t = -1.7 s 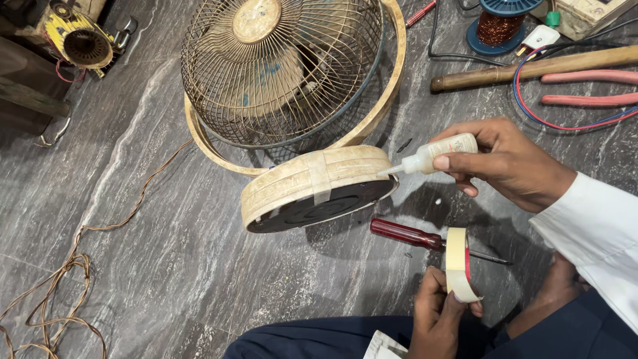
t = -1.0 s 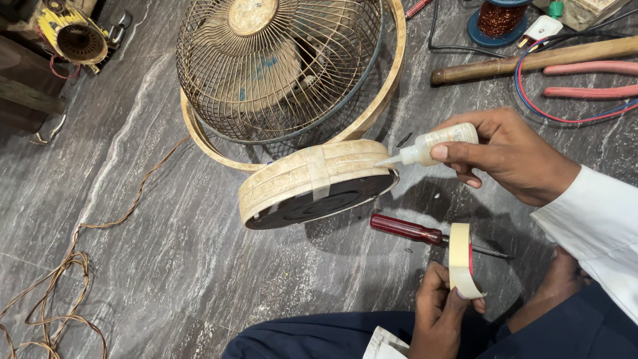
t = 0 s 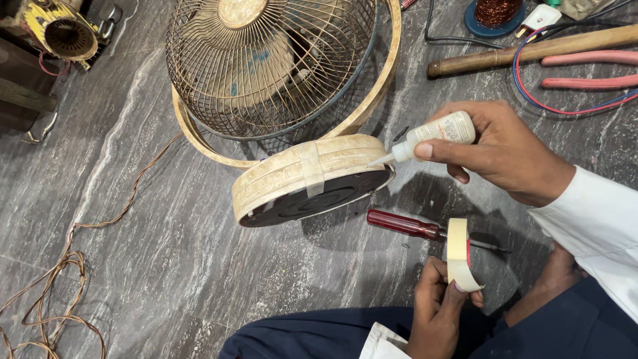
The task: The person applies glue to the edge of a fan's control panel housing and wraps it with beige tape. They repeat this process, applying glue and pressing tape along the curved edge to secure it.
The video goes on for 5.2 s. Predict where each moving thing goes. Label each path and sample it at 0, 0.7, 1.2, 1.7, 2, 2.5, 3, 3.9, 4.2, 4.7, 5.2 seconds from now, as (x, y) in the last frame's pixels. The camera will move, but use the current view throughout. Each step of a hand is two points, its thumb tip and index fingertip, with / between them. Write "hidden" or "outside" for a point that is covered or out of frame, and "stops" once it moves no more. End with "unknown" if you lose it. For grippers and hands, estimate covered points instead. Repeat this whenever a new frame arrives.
white glue bottle: (436, 137) (446, 134) (447, 133) (441, 132) (449, 133) (438, 131) (439, 130) (448, 133) (454, 133) (455, 134) (457, 137)
right hand: (422, 151)/(418, 149) (430, 147)/(426, 149) (435, 145)/(433, 149) (429, 144)/(427, 148) (436, 143)/(434, 146) (427, 140)/(424, 144) (428, 139)/(425, 142) (434, 141)/(432, 145) (439, 140)/(437, 144) (443, 140)/(441, 142) (443, 143)/(441, 145)

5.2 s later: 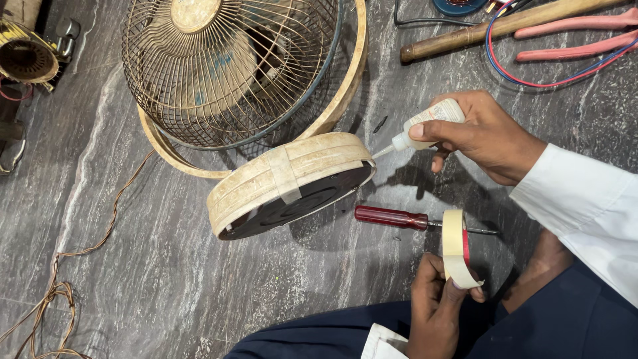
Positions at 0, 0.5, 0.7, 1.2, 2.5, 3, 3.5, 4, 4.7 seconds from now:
white glue bottle: (431, 124) (431, 128) (432, 128) (432, 129) (435, 130) (434, 131) (417, 132) (428, 132) (433, 120)
beige masking tape roll: (456, 247) (456, 248) (456, 247) (458, 249) (461, 252) (460, 250) (459, 247) (464, 251) (429, 253)
left hand: (461, 271)/(459, 278) (461, 272)/(458, 278) (460, 271)/(457, 279) (460, 272)/(459, 280) (466, 279)/(462, 283) (465, 275)/(462, 281) (466, 271)/(460, 275) (468, 274)/(466, 278) (441, 283)/(442, 282)
right hand: (417, 132)/(416, 133) (418, 136)/(418, 140) (419, 137)/(418, 140) (418, 138)/(418, 141) (418, 136)/(418, 140) (420, 139)/(414, 141) (407, 141)/(403, 142) (416, 136)/(407, 135) (434, 128)/(435, 100)

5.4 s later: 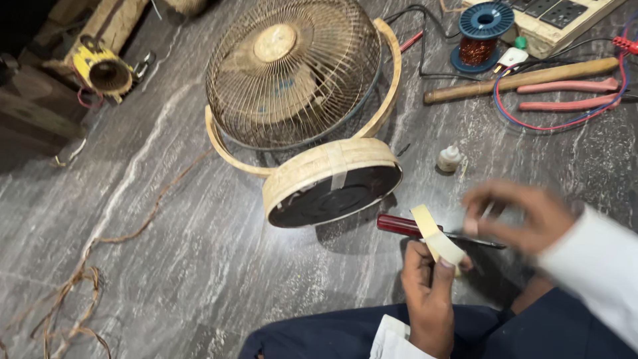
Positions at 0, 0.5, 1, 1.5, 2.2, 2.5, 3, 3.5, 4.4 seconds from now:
beige masking tape roll: (432, 234) (445, 226) (460, 209) (424, 167) (413, 175) (416, 173) (419, 169) (419, 171) (414, 173)
left hand: (445, 254)/(445, 257) (461, 250)/(427, 241) (416, 214)/(409, 207) (385, 170)/(377, 167) (385, 180)/(378, 175) (388, 179)/(371, 157) (397, 181)/(366, 145) (388, 178)/(379, 176) (392, 181)/(377, 158)
right hand: (473, 229)/(470, 205) (465, 263)/(452, 237) (462, 227)/(440, 205) (412, 178)/(421, 169) (411, 188)/(420, 177) (414, 186)/(420, 176) (419, 182)/(428, 173) (419, 187)/(426, 177) (415, 189)/(420, 178)

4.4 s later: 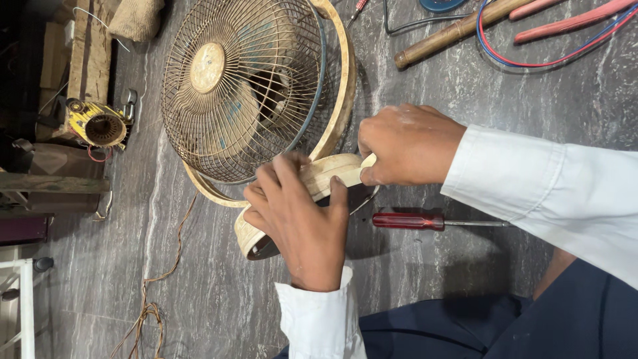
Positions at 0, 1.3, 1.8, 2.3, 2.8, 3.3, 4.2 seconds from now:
beige masking tape roll: (369, 162) (368, 164) (343, 208) (350, 222) (347, 224) (346, 219) (336, 230)
left hand: (338, 184)/(311, 167) (333, 228)/(331, 190) (303, 267)/(300, 227) (305, 256)/(290, 221) (315, 246)/(285, 221) (313, 234)/(280, 217) (303, 229)/(274, 228)
right hand: (371, 181)/(380, 163) (362, 186)/(356, 169) (334, 226)/(325, 212) (337, 239)/(333, 218) (338, 244)/(324, 220) (337, 241)/(331, 221) (317, 235)/(340, 245)

